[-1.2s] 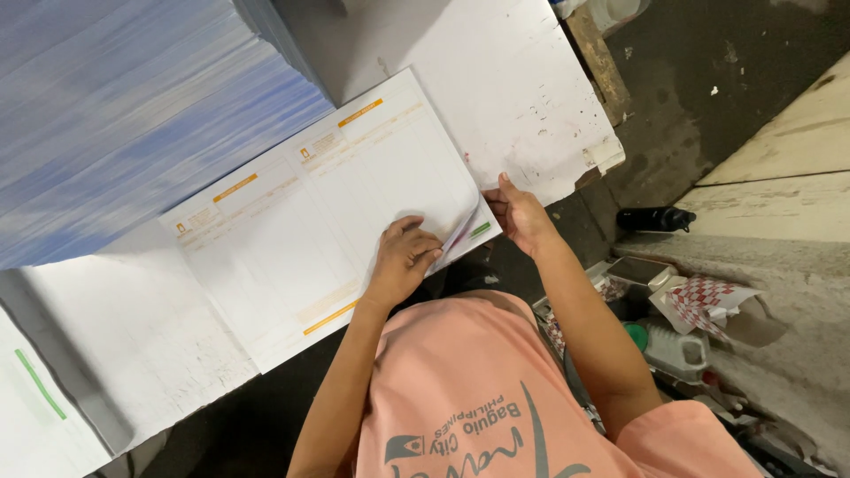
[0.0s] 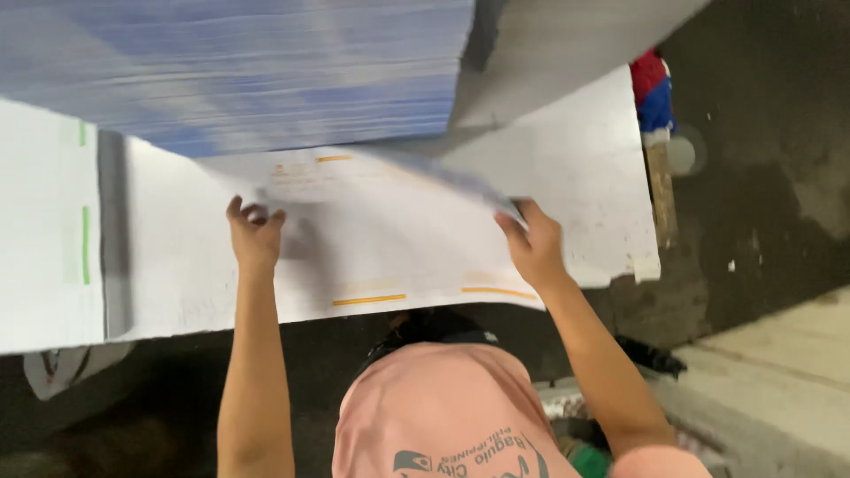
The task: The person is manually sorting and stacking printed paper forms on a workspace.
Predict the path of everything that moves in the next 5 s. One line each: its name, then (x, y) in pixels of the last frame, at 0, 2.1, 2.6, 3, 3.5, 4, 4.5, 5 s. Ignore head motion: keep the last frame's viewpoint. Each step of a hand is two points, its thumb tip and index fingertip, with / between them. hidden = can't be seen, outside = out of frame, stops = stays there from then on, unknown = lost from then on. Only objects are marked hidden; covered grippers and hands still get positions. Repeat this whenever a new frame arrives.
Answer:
bundle of orange-printed paper forms: (396, 232) outside outside outside (333, 170) (325, 136) (339, 185) (353, 200)
left hand: (284, 215)/(239, 199) outside outside outside (164, 227)/(153, 206) (164, 165)/(142, 145) (185, 213)/(168, 189) (199, 235)/(187, 211)

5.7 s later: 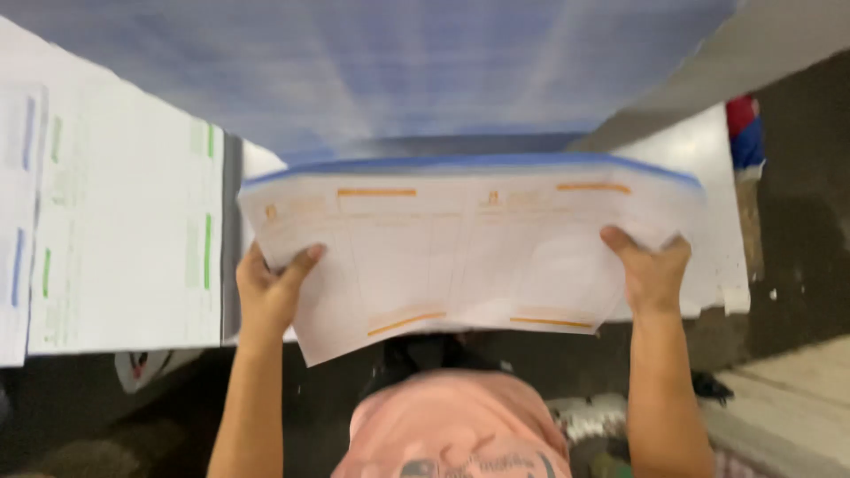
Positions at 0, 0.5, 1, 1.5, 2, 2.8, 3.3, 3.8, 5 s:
bundle of orange-printed paper forms: (465, 248) (444, 273) (463, 266) (471, 251) (473, 254) (435, 297) (436, 270) (429, 261) (443, 261)
left hand: (315, 249)/(296, 223) (368, 268)/(344, 225) (292, 329)/(283, 287) (289, 288)/(286, 265) (304, 266)/(300, 246) (306, 268)/(300, 263) (332, 244)/(317, 241) (488, 214)/(473, 180) (338, 335)/(315, 331)
right hand: (605, 230)/(635, 197) (515, 268)/(523, 225) (639, 293)/(654, 267) (633, 256)/(634, 238) (636, 268)/(661, 234) (559, 256)/(564, 240) (531, 225)/(539, 219) (529, 217)/(536, 209) (529, 203)/(534, 192)

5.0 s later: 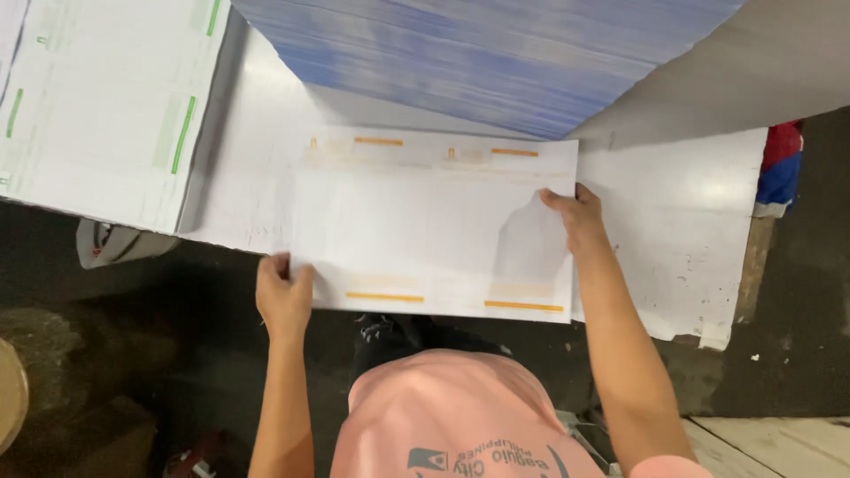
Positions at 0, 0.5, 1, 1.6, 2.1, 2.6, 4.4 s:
bundle of orange-printed paper forms: (433, 223) (435, 234) (439, 274) outside outside outside outside
left hand: (302, 261)/(280, 250) (313, 264)/(313, 266) (309, 303)/(305, 293) (125, 180)/(119, 166) outside outside outside
right hand: (542, 194)/(551, 185) (575, 226)/(557, 234) (567, 300)/(574, 287) (714, 224)/(730, 210) outside outside outside

